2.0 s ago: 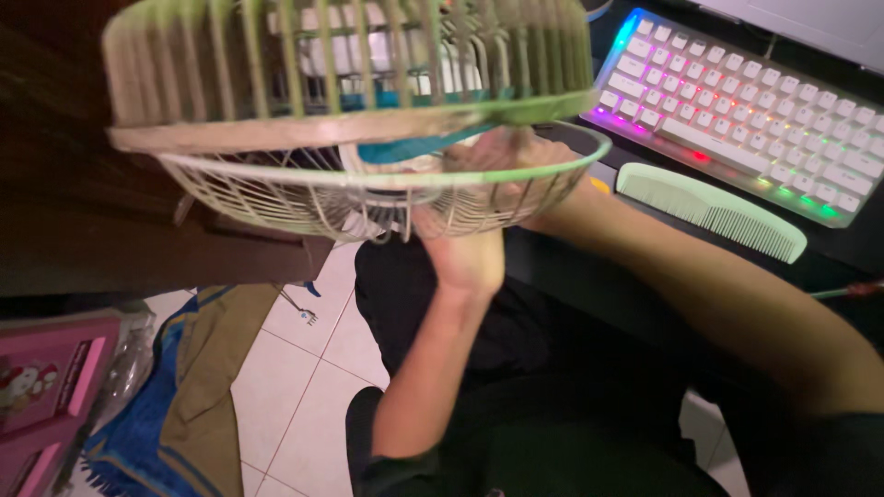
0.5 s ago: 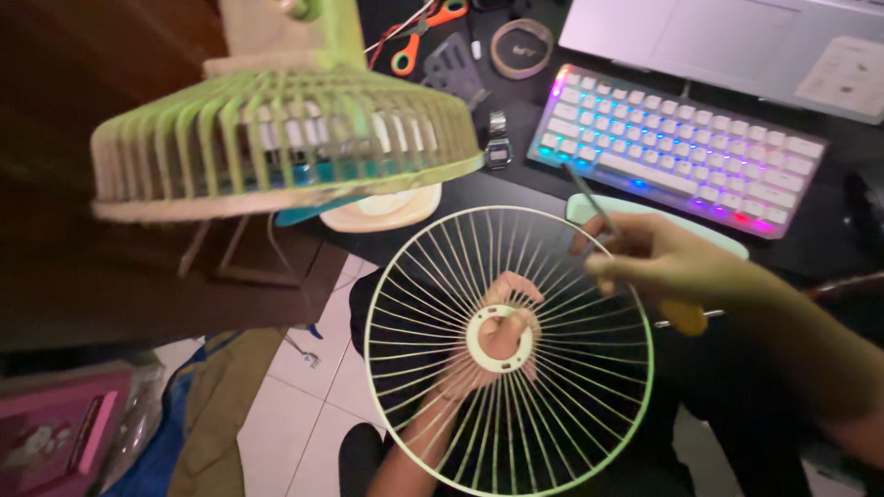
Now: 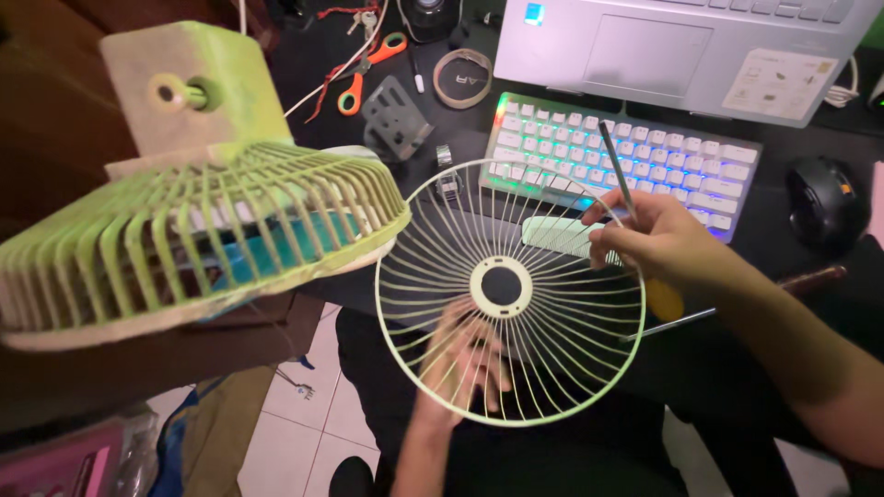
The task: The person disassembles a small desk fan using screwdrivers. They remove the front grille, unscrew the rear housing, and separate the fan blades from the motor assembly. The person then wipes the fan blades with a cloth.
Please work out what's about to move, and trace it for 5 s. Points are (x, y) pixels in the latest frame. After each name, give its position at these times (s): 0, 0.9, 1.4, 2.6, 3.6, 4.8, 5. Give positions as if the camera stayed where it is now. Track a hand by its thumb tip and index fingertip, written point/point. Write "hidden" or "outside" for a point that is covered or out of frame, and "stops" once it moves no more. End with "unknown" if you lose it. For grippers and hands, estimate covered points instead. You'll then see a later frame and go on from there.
round white wire front grille: (504, 289) (502, 273) (504, 272) (519, 270) (519, 274) (520, 284) (520, 284)
yellow-handled screwdriver: (641, 235) (631, 242) (622, 236) (677, 255) (696, 270) (706, 279) (711, 283)
left hand: (460, 328)/(477, 296) (435, 351)/(419, 308) (436, 346)/(420, 305) (452, 343)/(422, 305) (443, 343)/(415, 306) (382, 325)/(363, 297) (380, 315)/(363, 290)
right hand: (600, 237)/(588, 223) (593, 257)/(587, 237) (590, 269)/(592, 232) (678, 270)/(677, 262) (677, 286)/(680, 258) (713, 302)/(725, 256) (715, 306)/(726, 265)

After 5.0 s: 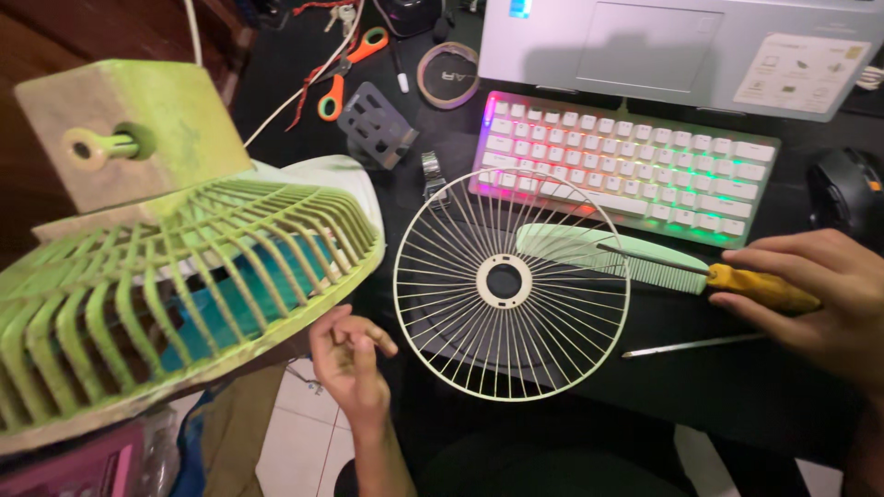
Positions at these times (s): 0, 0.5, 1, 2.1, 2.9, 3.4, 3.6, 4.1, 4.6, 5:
small desk fan with blue blades: (180, 242) (223, 240) (287, 241) (133, 253) (147, 273) (150, 289) (99, 330) (113, 315) (61, 287) (66, 277)
long red-handled screwdriver: (725, 341) (725, 341) (773, 322) (757, 302) (313, 260) (261, 366) (116, 111) (51, 81) outside outside
left hand: (364, 332)/(345, 306) (352, 281)/(320, 267) (364, 274)/(318, 248) (374, 388)/(324, 389) (326, 361)/(146, 381) (220, 396)/(196, 337) (329, 426)/(168, 436) (300, 364)/(158, 395) (190, 388)/(96, 347) (85, 408)/(77, 310)
right hand: (724, 297)/(735, 253) (765, 312)/(782, 282) (789, 358)/(776, 320) (748, 297)/(734, 274) (404, 302)/(345, 260) (291, 401)/(254, 372) (196, 218)/(158, 155) (102, 167)/(71, 122) (128, 234)/(118, 184) (136, 335)/(128, 296)

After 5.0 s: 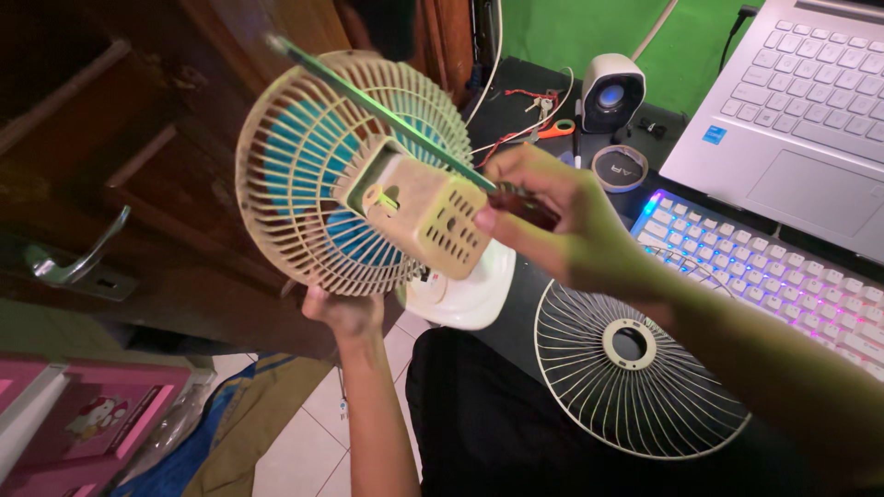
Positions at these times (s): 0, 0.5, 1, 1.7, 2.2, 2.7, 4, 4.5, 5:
small desk fan with blue blades: (384, 193) (384, 203) (375, 206) (384, 201) (383, 195) (385, 200) (362, 248) (369, 250) (365, 259)
long red-handled screwdriver: (449, 163) (510, 229) (637, 297) (629, 316) (635, 325) (634, 336) (525, 332) outside outside
left hand: (313, 285)/(329, 224) (308, 301)/(305, 247) (471, 325)/(381, 278) (489, 262)/(408, 223) (490, 260)/(411, 220) (495, 263)/(413, 222) (473, 265)/(390, 221) (477, 273)/(397, 226) (484, 279)/(390, 239)
right hand: (482, 224)/(483, 203) (566, 292)/(560, 265) (706, 353)/(695, 306) (697, 373)/(704, 312) (708, 376)/(717, 326) (699, 372)/(703, 326) (638, 418)/(627, 325) outside outside

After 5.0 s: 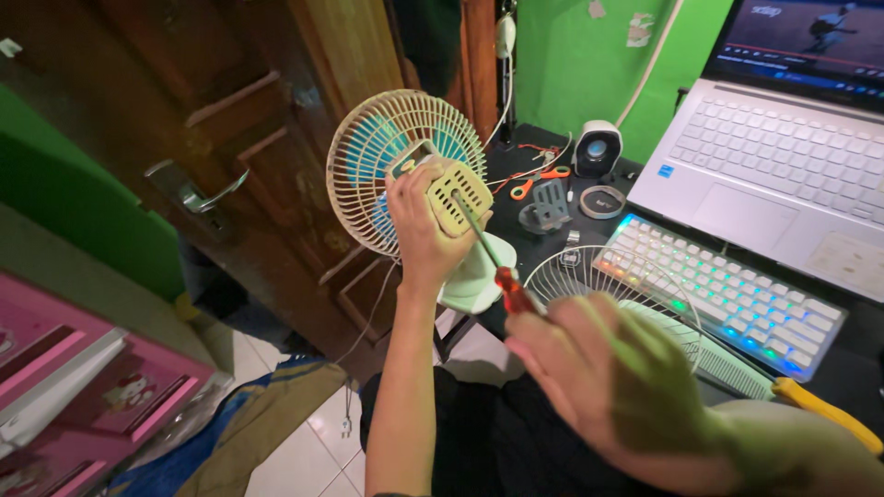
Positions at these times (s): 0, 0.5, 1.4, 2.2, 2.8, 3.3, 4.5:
long red-handled screwdriver: (503, 276) (521, 250) (488, 249) (508, 219) (516, 217) (504, 249) (499, 233)
left hand: (490, 219)/(437, 170) (469, 225)/(428, 168) (461, 223)/(421, 169) (466, 219)/(416, 168) (465, 217)/(415, 166) (463, 220)/(417, 167) (463, 212)/(416, 160)
right hand: (527, 355)/(525, 328) (544, 308)/(567, 294) (512, 304)/(522, 265) (539, 245)/(588, 183) (552, 248)/(593, 190) (529, 307)/(561, 272) (499, 278)/(527, 243)

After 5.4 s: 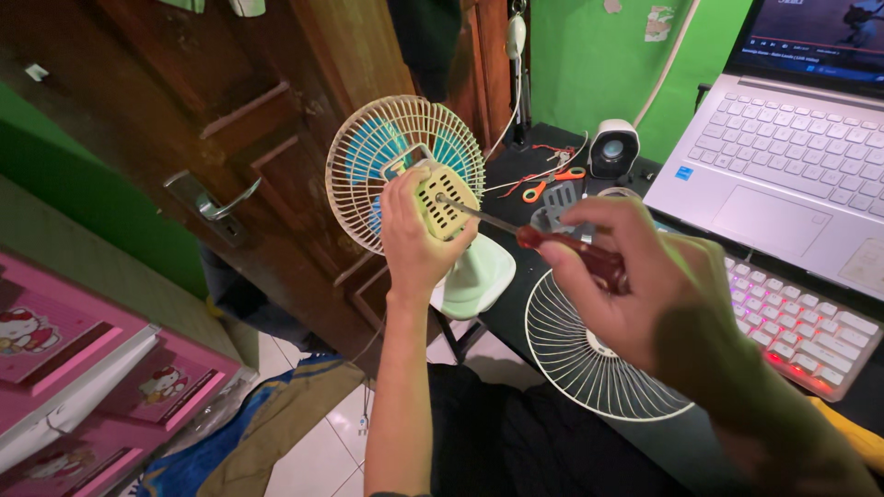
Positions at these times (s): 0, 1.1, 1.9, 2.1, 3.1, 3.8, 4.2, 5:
long red-handled screwdriver: (528, 236) (542, 256) (553, 304) (465, 320) (407, 232) (632, 306) (636, 316) (642, 309)
left hand: (471, 220)/(425, 172) (469, 221)/(421, 173) (431, 275)/(441, 240) (398, 279)/(419, 290) (424, 238)/(420, 225) (454, 242)/(481, 219) (467, 236)/(481, 212) (469, 231)/(488, 213)
right hand: (546, 254)/(572, 211) (568, 293)/(576, 241) (589, 322)/(590, 297) (527, 341)/(525, 299) (453, 217)/(452, 201) (763, 345)/(762, 368) (781, 362)/(773, 397) (776, 335)/(761, 349)

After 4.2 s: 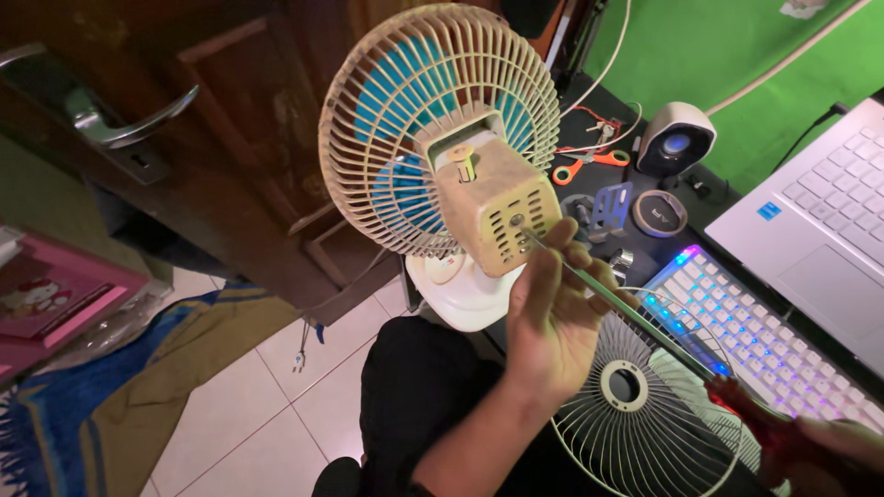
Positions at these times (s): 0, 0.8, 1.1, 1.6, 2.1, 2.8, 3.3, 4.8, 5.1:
small desk fan with blue blades: (456, 163) (456, 163) (456, 163) (456, 163) (471, 148) (470, 144) (466, 145) (475, 141) (476, 143)
long red-handled screwdriver: (698, 370) (719, 375) (718, 373) (735, 351) (749, 354) (748, 341) (730, 344) (702, 326) (685, 323)
left hand: (546, 263)/(570, 228) (549, 256)/(578, 230) (549, 252)/(579, 225) (547, 339)/(495, 299) (551, 253)/(508, 167) (543, 251)/(506, 171) (545, 246)/(501, 172) (546, 255)/(535, 213) (556, 253)/(542, 203)
right hand: (805, 420)/(779, 446) (830, 408)/(795, 408) (842, 413)/(809, 408) (862, 414)/(839, 403) (879, 422)/(877, 406) (868, 421)/outside (862, 404)/(875, 384) (761, 386)/(764, 355) (749, 376)/(743, 341)

